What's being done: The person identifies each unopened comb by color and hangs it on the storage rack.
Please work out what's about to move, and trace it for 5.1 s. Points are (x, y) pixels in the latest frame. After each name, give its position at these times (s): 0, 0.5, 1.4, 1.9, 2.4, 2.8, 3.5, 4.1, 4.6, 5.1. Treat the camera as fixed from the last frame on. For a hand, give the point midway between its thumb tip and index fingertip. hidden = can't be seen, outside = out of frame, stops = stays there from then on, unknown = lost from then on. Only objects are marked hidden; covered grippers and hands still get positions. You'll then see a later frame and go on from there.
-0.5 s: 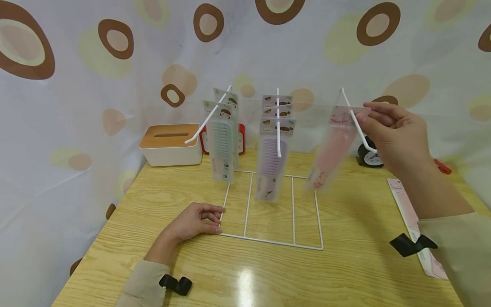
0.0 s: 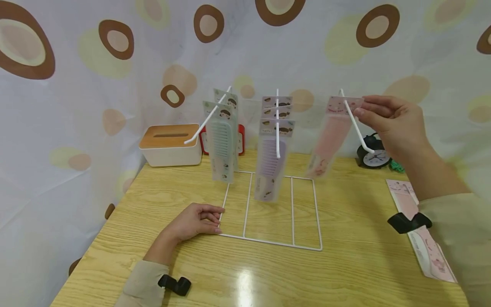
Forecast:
pink comb in clear packaging: (416, 230) (416, 230) (416, 230) (413, 226) (410, 230) (410, 235) (382, 202) (353, 192) (337, 177) (333, 157)
right hand: (361, 108) (370, 131) (393, 182) (389, 187) (389, 178) (401, 172) (417, 167) (385, 141) (373, 128) (367, 119)

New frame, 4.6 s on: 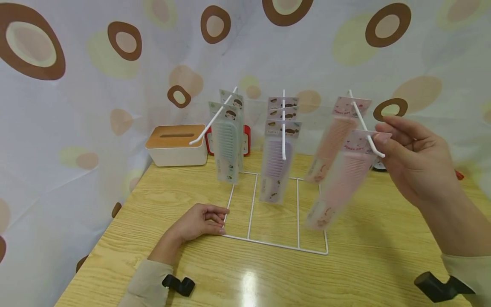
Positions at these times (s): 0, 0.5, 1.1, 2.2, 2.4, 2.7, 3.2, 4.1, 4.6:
pink comb in clear packaging: (344, 180) (340, 159) stops
pink comb in clear packaging: (451, 236) (451, 236) (451, 236) (449, 232) (446, 233) (440, 241) (424, 244) (399, 211) (361, 191)
right hand: (383, 130) (376, 120) (399, 146) (421, 184) (418, 187) (418, 186) (427, 178) (426, 163) (392, 143)

